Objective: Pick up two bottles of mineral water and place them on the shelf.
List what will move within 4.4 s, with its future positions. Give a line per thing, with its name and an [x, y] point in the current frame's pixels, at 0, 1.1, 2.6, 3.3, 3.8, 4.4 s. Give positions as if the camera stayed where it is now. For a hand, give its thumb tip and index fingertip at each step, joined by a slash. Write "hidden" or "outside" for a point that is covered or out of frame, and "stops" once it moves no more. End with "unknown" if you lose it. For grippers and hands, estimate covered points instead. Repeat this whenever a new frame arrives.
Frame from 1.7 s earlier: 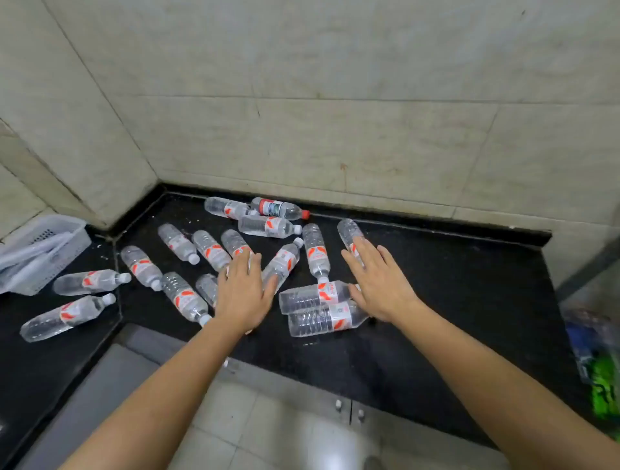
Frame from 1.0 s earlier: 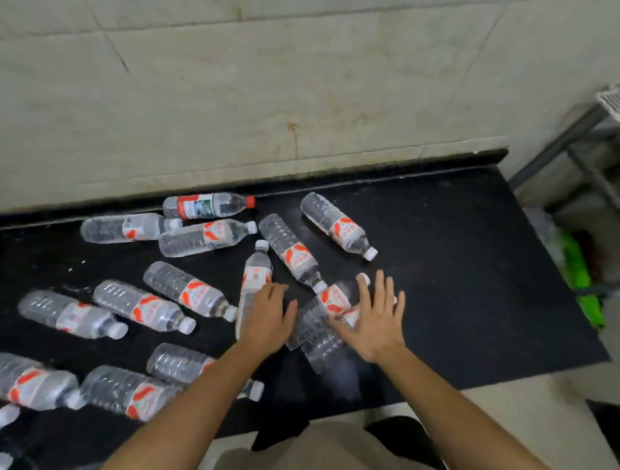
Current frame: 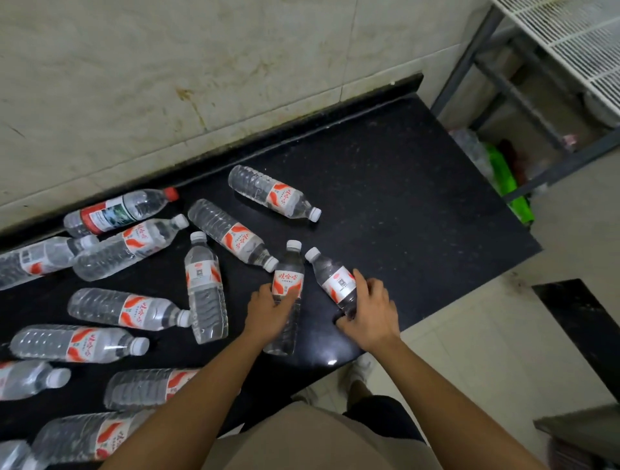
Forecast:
white-capped clear water bottle: [287, 294] [399, 186] outside outside outside outside
white-capped clear water bottle: [338, 285] [495, 228] outside outside outside outside
left hand: [299, 289]/[278, 293] [437, 204]/[395, 165] outside outside outside outside
right hand: [336, 317]/[358, 269] [475, 235]/[498, 214] outside outside outside outside

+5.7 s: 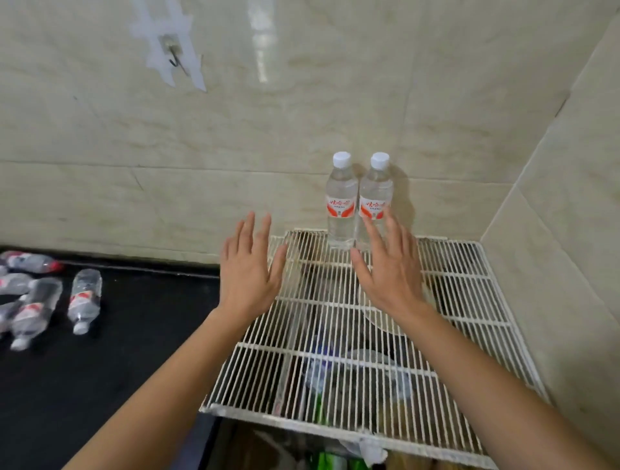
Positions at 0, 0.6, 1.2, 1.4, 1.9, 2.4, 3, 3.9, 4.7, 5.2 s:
white-capped clear water bottle: hidden [32, 315] [32, 315] [32, 315] [32, 315] [28, 316] [28, 335] [38, 374] outside outside
left hand: [281, 246]/[264, 218] outside outside outside outside outside outside outside outside outside
right hand: [354, 247]/[370, 214] [78, 340]/[93, 289] outside outside [20, 332]/[32, 308] [15, 324]/[1, 317] [9, 345]/[19, 324] [15, 371]/[57, 356] outside/[30, 401] outside

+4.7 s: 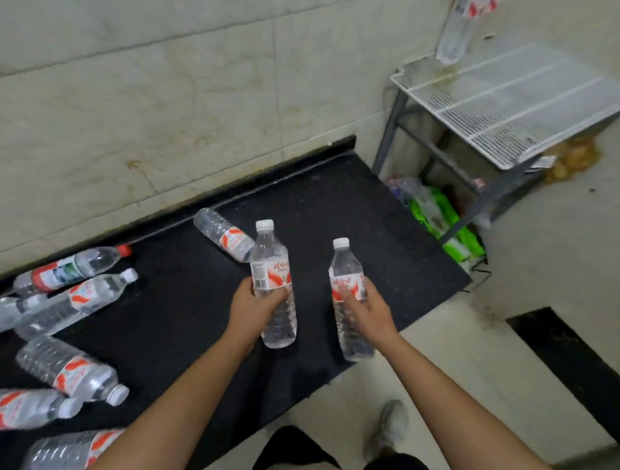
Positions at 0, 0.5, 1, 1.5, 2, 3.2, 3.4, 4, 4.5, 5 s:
white-capped clear water bottle: [273, 285] [535, 224] outside outside [562, 4] [442, 18] [443, 17] [445, 23] stops
white-capped clear water bottle: [350, 299] outside outside outside outside outside outside outside outside hidden
left hand: [286, 293]/[274, 283] [593, 230]/[535, 221] outside outside outside [467, 29]/[445, 21] [467, 29]/[444, 18] [488, 42]/[457, 35] [517, 111]/[476, 109] [537, 363]/[478, 376]
right hand: [341, 281]/[346, 277] outside outside outside outside [501, 27]/[498, 14] [497, 31]/[497, 16] [516, 36]/[523, 12] [523, 80]/[498, 58] [486, 249]/[447, 214]

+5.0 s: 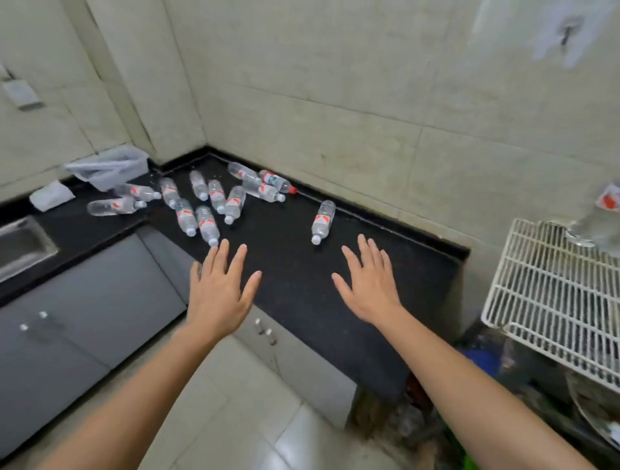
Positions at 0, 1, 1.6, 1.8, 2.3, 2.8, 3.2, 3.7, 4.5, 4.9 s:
white-capped clear water bottle: [185, 216] [185, 216] [181, 211] [183, 215] [189, 198] [203, 198] [200, 196] [212, 190] [270, 311] [367, 371]
white-capped clear water bottle: [206, 225] [206, 225] [204, 223] [208, 224] [225, 200] [237, 199] [242, 206] [238, 208] [297, 374] [402, 467]
left hand: [255, 272]/[241, 248] [178, 227]/[171, 207] [175, 227]/[193, 211] [173, 231]/[193, 219] [205, 206]/[197, 200] [215, 207]/[207, 194] [206, 212]/[206, 193] [229, 196]/[231, 190] [319, 287]/[318, 321] [420, 332]/[432, 368]
right hand: [336, 271]/[347, 243] [240, 219]/[245, 204] [198, 239]/[221, 228] [206, 240]/[226, 230] [233, 198]/[241, 195] [228, 206]/[244, 195] [235, 215]/[258, 204] [243, 210]/[264, 203] [341, 359]/[366, 367] [460, 443]/[484, 448]

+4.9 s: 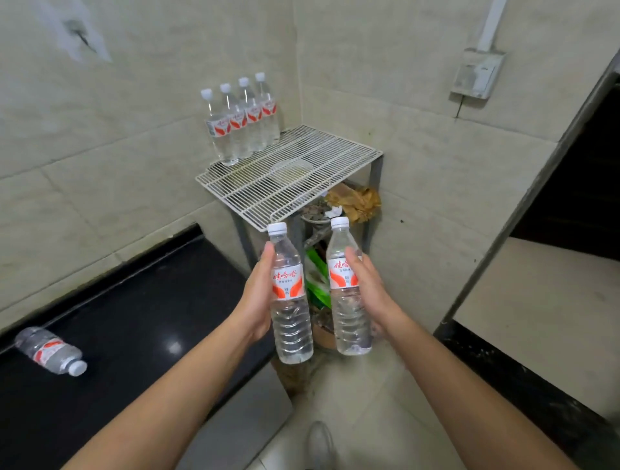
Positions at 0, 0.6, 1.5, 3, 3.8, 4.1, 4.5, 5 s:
white-capped clear water bottle: [288, 294] [292, 146] [251, 120] [246, 130] stops
white-capped clear water bottle: [348, 287] [338, 127] [281, 104] [264, 121] stops
left hand: [273, 245]/[293, 258] [294, 115]/[285, 122] [255, 101]/[241, 97] [260, 144]/[245, 140] [200, 255]/[168, 264] [109, 405]/[55, 429] outside outside
right hand: [341, 248]/[339, 250] [326, 116]/[332, 120] [273, 104]/[270, 100] [277, 149]/[272, 137] [225, 195]/[211, 181] [161, 301]/[141, 280] [71, 432]/[34, 411] outside

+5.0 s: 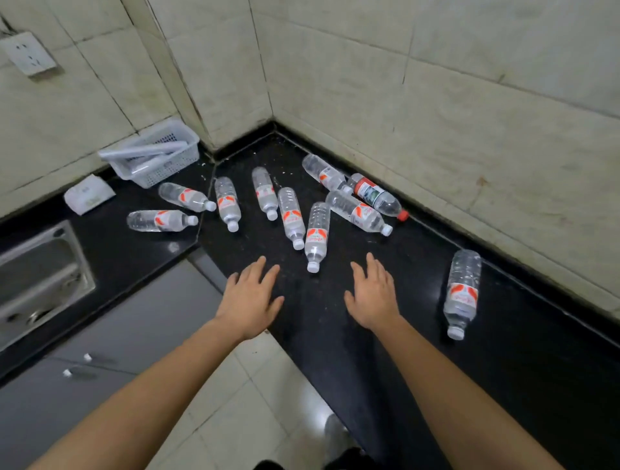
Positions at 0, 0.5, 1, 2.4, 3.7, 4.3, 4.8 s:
white-capped clear water bottle: [292, 217] [292, 217] [288, 218] [312, 217] [461, 391] outside hidden
white-capped clear water bottle: [317, 235] [317, 235] [321, 236] [346, 226] outside hidden hidden
left hand: [282, 294]/[274, 261] [280, 243]/[287, 215] [286, 232]/[301, 225] [312, 225]/[313, 199] [509, 376]/[508, 380] unknown
right hand: [347, 290]/[356, 259] [312, 250]/[328, 240] [315, 265]/[332, 256] [331, 227]/[357, 215] outside unknown

